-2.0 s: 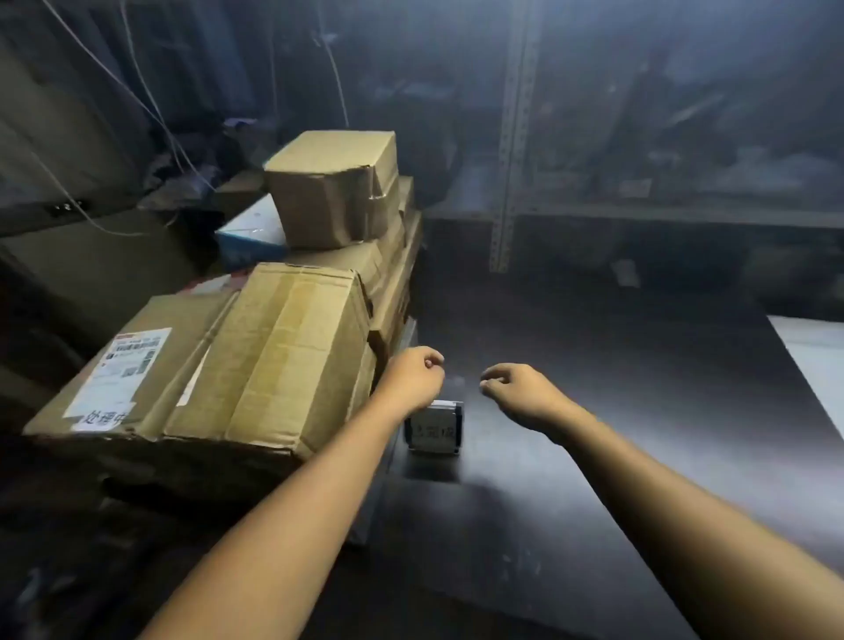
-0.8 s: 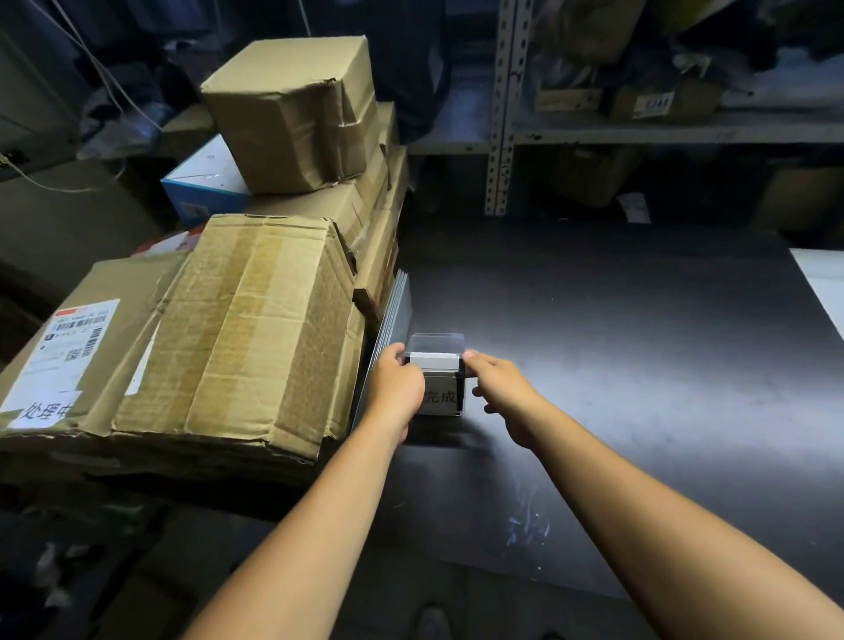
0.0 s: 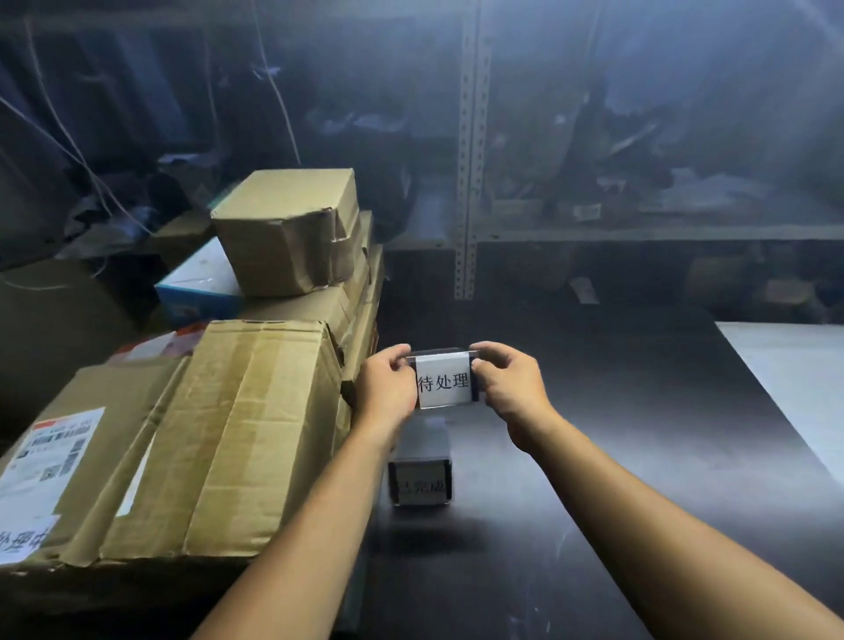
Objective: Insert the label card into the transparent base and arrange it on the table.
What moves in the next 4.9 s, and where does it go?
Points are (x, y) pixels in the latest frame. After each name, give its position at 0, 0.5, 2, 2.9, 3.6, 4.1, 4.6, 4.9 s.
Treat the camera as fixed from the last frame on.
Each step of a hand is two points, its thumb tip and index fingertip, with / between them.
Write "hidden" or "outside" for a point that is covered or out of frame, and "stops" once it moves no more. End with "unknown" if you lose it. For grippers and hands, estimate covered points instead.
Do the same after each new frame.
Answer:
clear label holder with 待处理 card: (442, 379) (464, 339) (419, 332) stops
left hand: (399, 368)/(406, 344) (432, 328)/(441, 317) (405, 335)/(396, 312) (413, 340)/(412, 327) (415, 408)/(423, 396) (394, 487)/(404, 450) (391, 476)/(397, 437) (389, 451)/(397, 412)
right hand: (477, 363)/(464, 351) (491, 324)/(481, 321) (437, 345)/(437, 314) (455, 327)/(454, 315) (475, 409)/(476, 400) (467, 481)/(452, 464) (458, 489)/(432, 473) (457, 457)/(432, 437)

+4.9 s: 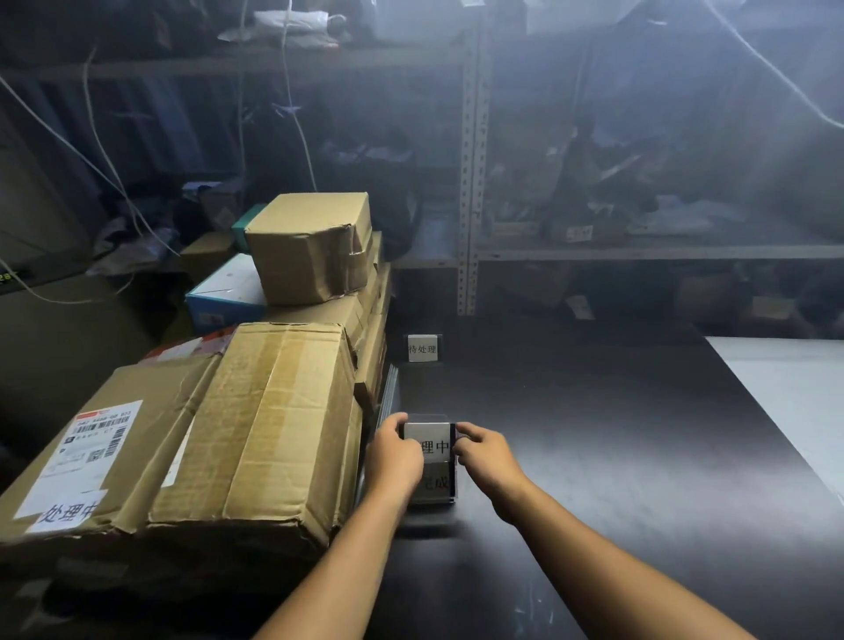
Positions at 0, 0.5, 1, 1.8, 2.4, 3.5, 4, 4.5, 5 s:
clear label holder with 处理中 card: (429, 442) (464, 380) (507, 341) (509, 350) stops
clear label holder with 已完成 card: (434, 482) (434, 482) hidden hidden hidden (439, 478) (437, 475) (468, 411) (561, 353)
left hand: (399, 447)/(405, 413) (435, 388)/(443, 357) (488, 355)/(491, 328) (490, 365)/(486, 339) (471, 355)/(472, 339) (417, 472)/(419, 439) (408, 478)/(405, 437) (458, 424)/(453, 382) (567, 363)/(562, 324)
right hand: (462, 453)/(438, 435) (499, 391)/(475, 369) (535, 347)/(522, 327) (533, 358)/(525, 339) (542, 337)/(531, 323) (462, 478)/(446, 467) (457, 489)/(435, 463) (490, 428)/(473, 404) (593, 359)/(591, 337)

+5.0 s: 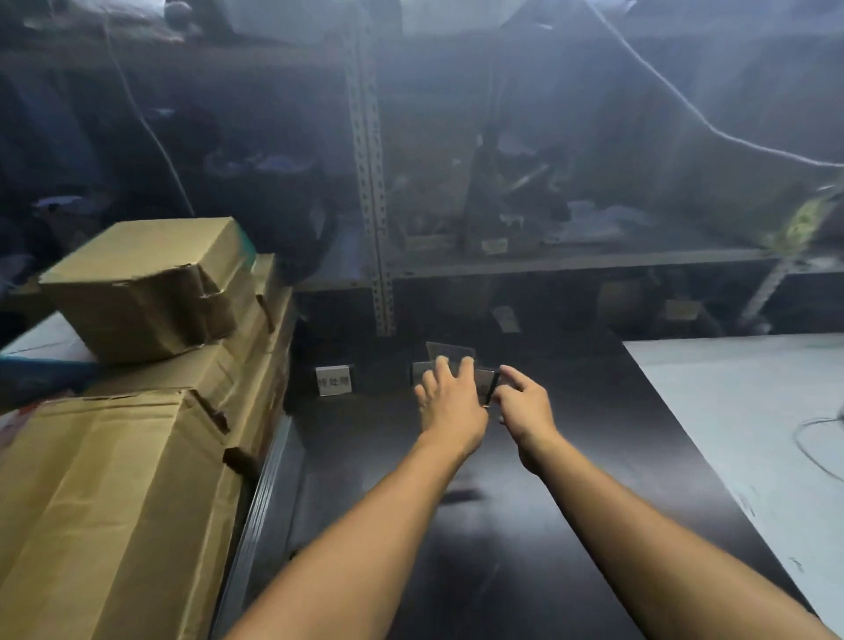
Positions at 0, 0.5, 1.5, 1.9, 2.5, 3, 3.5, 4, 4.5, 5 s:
clear label holder with 已完成 card: (475, 383) (519, 370) (512, 369) stops
clear label holder with 异常件 card: hidden hidden (367, 457) (356, 484) (338, 528) (322, 568) (340, 551) (434, 422) (579, 349) (595, 366)
left hand: (471, 403)/(466, 358) (518, 386)/(513, 350) (501, 379)/(496, 349) (468, 386)/(465, 376) (347, 531)/(346, 514) (306, 608)/(295, 555) (313, 589)/(307, 537) (425, 450)/(405, 403) (571, 371)/(549, 332) (589, 376)/(569, 353)
right hand: (499, 396)/(499, 368) (543, 375)/(539, 355) (545, 365)/(537, 347) (533, 378)/(525, 360) (404, 524)/(393, 503) (359, 602)/(343, 552) (367, 567)/(364, 524) (464, 435)/(456, 401) (609, 351)/(601, 329) (620, 364)/(613, 351)

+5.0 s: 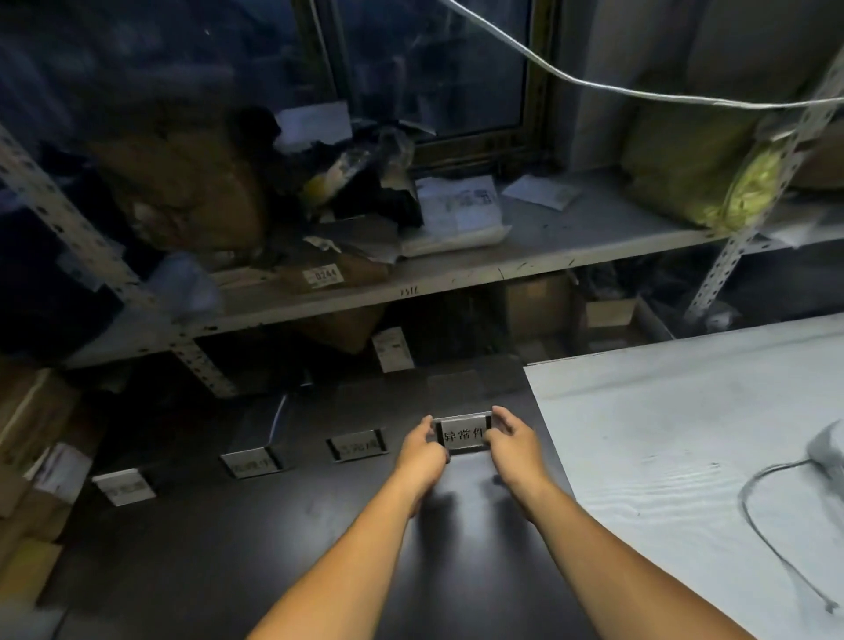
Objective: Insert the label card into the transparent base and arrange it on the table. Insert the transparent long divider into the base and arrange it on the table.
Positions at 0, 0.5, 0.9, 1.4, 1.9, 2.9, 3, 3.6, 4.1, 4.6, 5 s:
left hand: (443, 461)/(430, 418) (440, 462)/(428, 420) (378, 496)/(397, 472) outside/(137, 630) outside outside outside outside outside outside outside
right hand: (489, 436)/(489, 409) (493, 442)/(495, 408) (471, 466)/(468, 435) (249, 605)/(264, 550) outside outside outside outside outside outside outside

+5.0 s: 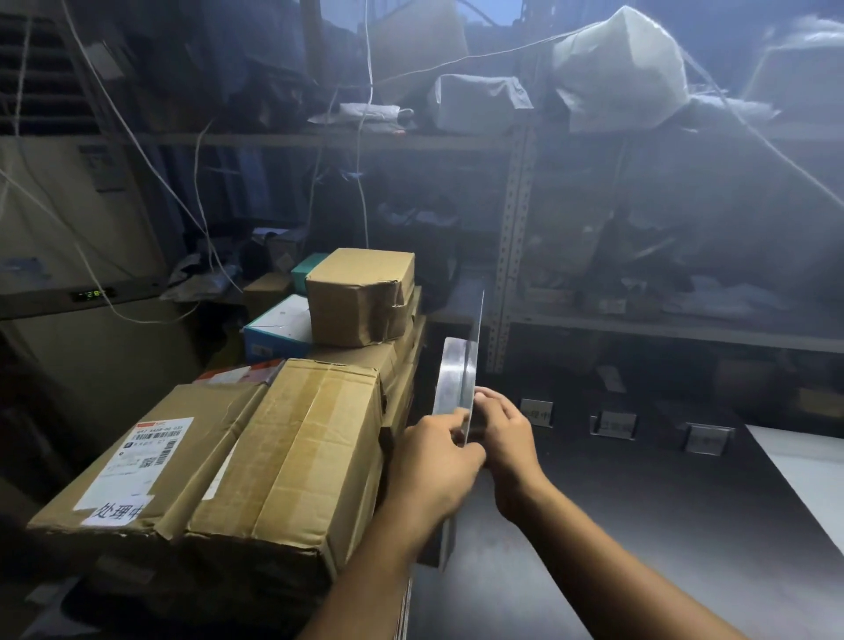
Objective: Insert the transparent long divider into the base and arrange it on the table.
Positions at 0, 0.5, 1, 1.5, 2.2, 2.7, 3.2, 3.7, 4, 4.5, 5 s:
long transparent divider: (458, 416) (509, 434) (514, 427) (514, 424) (517, 423) (509, 428) stops
long transparent divider: hidden hidden hidden hidden hidden hidden hidden (401, 526) (400, 523) (404, 479) (460, 449)
left hand: (485, 453)/(480, 414) (533, 452)/(528, 412) (522, 427)/(536, 413) (521, 428)/(528, 409) (527, 423)/(515, 409) (464, 425)/(467, 417) (420, 508)/(422, 471) (406, 572)/(408, 561) (401, 558)/(398, 554) (419, 506)/(416, 486) (483, 486)/(482, 444)
right hand: (474, 400)/(459, 395) (517, 397)/(507, 396) (517, 407)/(512, 396) (518, 405)/(515, 397) (529, 408)/(525, 406) (515, 418)/(505, 412) (448, 495)/(447, 501) (415, 550)/(417, 528) (411, 545)/(409, 564) (419, 457)/(405, 482) (484, 419)/(461, 429)

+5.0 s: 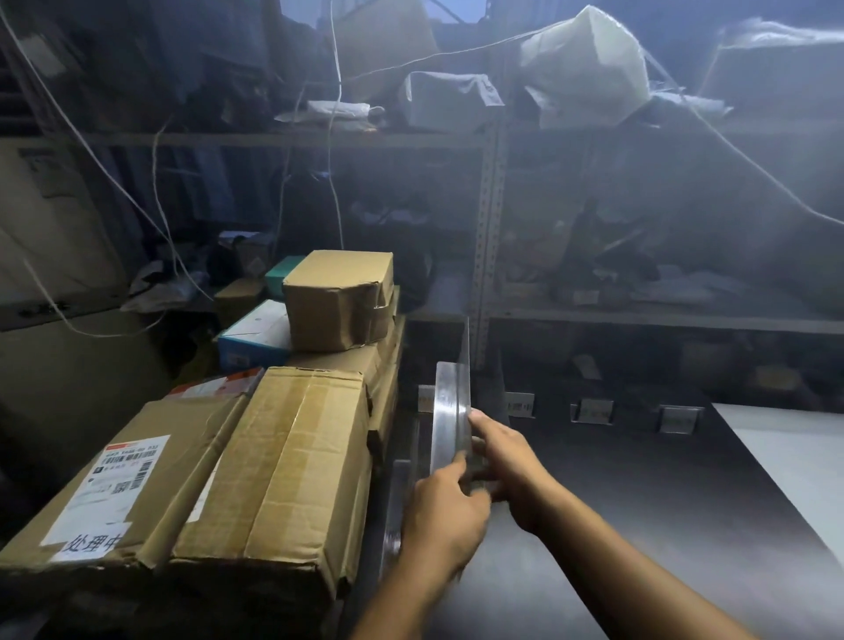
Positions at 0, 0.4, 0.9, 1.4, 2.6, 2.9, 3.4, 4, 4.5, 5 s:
long transparent divider: (452, 449) (504, 504) (525, 549) (544, 552) (492, 612) stops
long transparent divider: (400, 508) (400, 508) (400, 508) (400, 508) (394, 549) (393, 549) (396, 539) (401, 531) (406, 522) (459, 521)
left hand: (478, 484)/(474, 442) (525, 550)/(527, 513) (542, 613)/(513, 552) (545, 574)/(502, 544) (407, 583)/(415, 568) (402, 572)/(403, 578) (390, 550)/(392, 550) (440, 566)/(455, 541) (454, 540)/(458, 508) (517, 572)/(513, 510)
right hand: (474, 416)/(452, 428) (502, 469)/(485, 469) (517, 529)/(502, 541) (538, 511)/(536, 546) (407, 557)/(409, 531) (403, 561)/(408, 524) (411, 535)/(405, 536) (422, 480)/(408, 468) (417, 494)/(410, 482) (454, 473)/(441, 470)

